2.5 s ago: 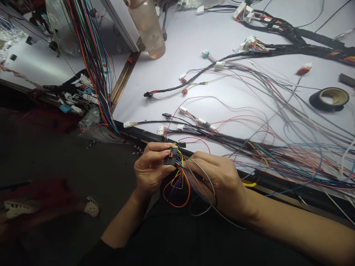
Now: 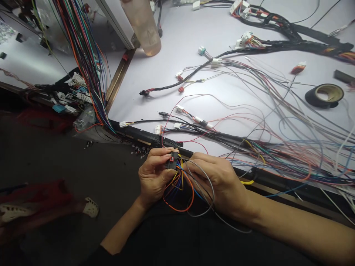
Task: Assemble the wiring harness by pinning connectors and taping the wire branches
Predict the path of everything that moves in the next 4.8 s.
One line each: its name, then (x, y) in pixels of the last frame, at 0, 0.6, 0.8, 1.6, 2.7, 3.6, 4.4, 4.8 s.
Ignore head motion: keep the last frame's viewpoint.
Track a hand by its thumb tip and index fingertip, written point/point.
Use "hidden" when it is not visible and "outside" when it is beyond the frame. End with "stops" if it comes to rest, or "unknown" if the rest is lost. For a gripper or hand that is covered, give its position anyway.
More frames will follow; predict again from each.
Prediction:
black connector with coloured wires: (172, 160) (176, 155) (177, 158) (178, 160) (176, 155) (179, 158) (171, 143) (148, 108)
left hand: (176, 172)/(171, 159) (174, 163)/(173, 152) (175, 169)/(174, 158) (177, 170)/(175, 160) (171, 158)/(173, 151) (177, 164)/(175, 155) (170, 151)/(169, 141) (143, 115)/(145, 108)
right hand: (186, 168)/(186, 180) (189, 165)/(186, 172) (188, 168)/(187, 180) (190, 171)/(188, 178) (191, 164)/(188, 172) (193, 166)/(188, 172) (187, 150)/(179, 154) (201, 104)/(198, 108)

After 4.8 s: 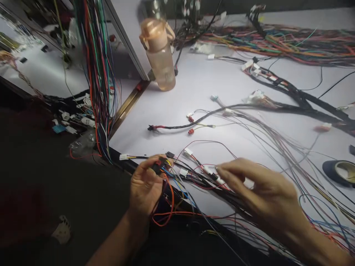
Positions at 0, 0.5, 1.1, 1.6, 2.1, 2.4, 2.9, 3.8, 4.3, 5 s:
black connector with coloured wires: (160, 166) (127, 208) outside outside (92, 249) (125, 220) (145, 180) (155, 200) (157, 207) (161, 212)
left hand: (153, 175)/(156, 164) (107, 227)/(121, 202) outside/(92, 255) outside outside/(85, 239) (111, 237)/(119, 210) (128, 188)/(138, 175) (142, 202)/(152, 190) (148, 208)/(154, 197) (153, 218)/(157, 201)
right hand: (221, 177)/(217, 178) (98, 149)/(115, 161) (81, 193)/(89, 199) (165, 199)/(159, 202) (165, 187)/(162, 184) (182, 211)/(180, 209) (200, 201)/(198, 206) (178, 223)/(172, 230) (180, 226)/(176, 231) (185, 227)/(178, 228)

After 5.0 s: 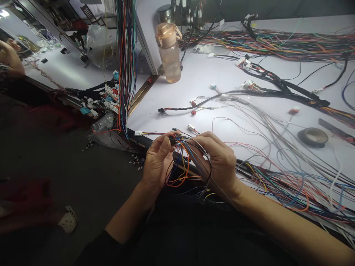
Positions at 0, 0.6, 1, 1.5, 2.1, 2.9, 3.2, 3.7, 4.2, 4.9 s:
black connector with coloured wires: (174, 140) (176, 148) (180, 153) (180, 154) (181, 159) (181, 167) (181, 168) (181, 167) (181, 169) (183, 171)
left hand: (170, 140)/(171, 136) (171, 151)/(170, 143) (176, 158)/(175, 151) (179, 159)/(176, 153) (179, 164)/(176, 157) (180, 172)/(177, 166) (177, 171)/(176, 165) (178, 173)/(176, 166) (179, 175)/(176, 168) (179, 175)/(177, 169)
right hand: (190, 145)/(186, 145) (187, 152)/(184, 154) (189, 160)/(186, 161) (193, 162)/(187, 165) (194, 167)/(189, 168) (192, 173)/(184, 175) (190, 175)/(186, 177) (192, 175)/(186, 176) (192, 175)/(187, 178) (191, 179)/(189, 181)

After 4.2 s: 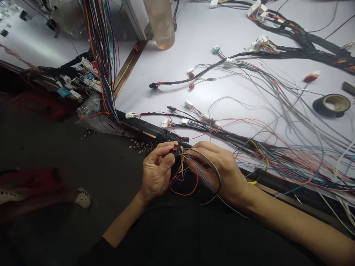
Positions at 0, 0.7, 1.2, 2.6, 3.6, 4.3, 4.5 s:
black connector with coloured wires: (176, 151) (178, 153) (180, 155) (109, 137) (128, 138) (138, 137) (146, 134)
left hand: (174, 157)/(171, 150) (174, 157)/(172, 151) (176, 160)/(174, 153) (100, 140)/(103, 131) (117, 141)/(125, 131) (128, 139)/(134, 130) (138, 137)/(139, 129)
right hand: (188, 157)/(183, 160) (187, 160)/(185, 163) (190, 162)/(189, 169) (148, 126)/(147, 130) (170, 146)/(164, 143) (177, 144)/(172, 145) (176, 145)/(173, 149)

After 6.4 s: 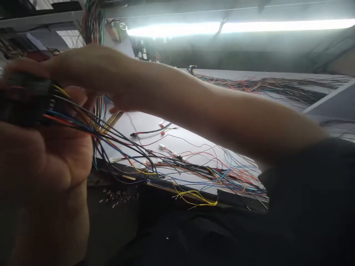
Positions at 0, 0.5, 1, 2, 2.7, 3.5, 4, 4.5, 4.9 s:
black connector with coloured wires: hidden hidden hidden (67, 178) (62, 169) (56, 182) (60, 183) (64, 183) (68, 183)

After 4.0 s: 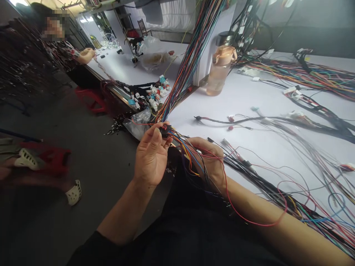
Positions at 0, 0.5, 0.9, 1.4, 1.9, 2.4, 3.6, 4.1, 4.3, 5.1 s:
black connector with coloured wires: (165, 132) (170, 133) (174, 135) (179, 133) (174, 139) (180, 141) (189, 157) (190, 161) (191, 165) (196, 172)
left hand: (161, 131)/(162, 126) (167, 134)/(168, 127) (170, 135)/(171, 128) (173, 134)/(174, 127) (172, 139)/(172, 134) (176, 144)/(176, 137) (188, 164)/(184, 157) (189, 169)/(185, 161) (190, 171)/(187, 165) (193, 179)/(191, 171)
right hand: (183, 144)/(180, 147) (181, 152)/(179, 153) (185, 153)/(183, 155) (184, 160)/(181, 164) (191, 146)/(187, 146) (193, 149)/(188, 147) (199, 165)/(193, 166) (200, 175)/(197, 173) (201, 175)/(196, 176) (205, 182)/(203, 181)

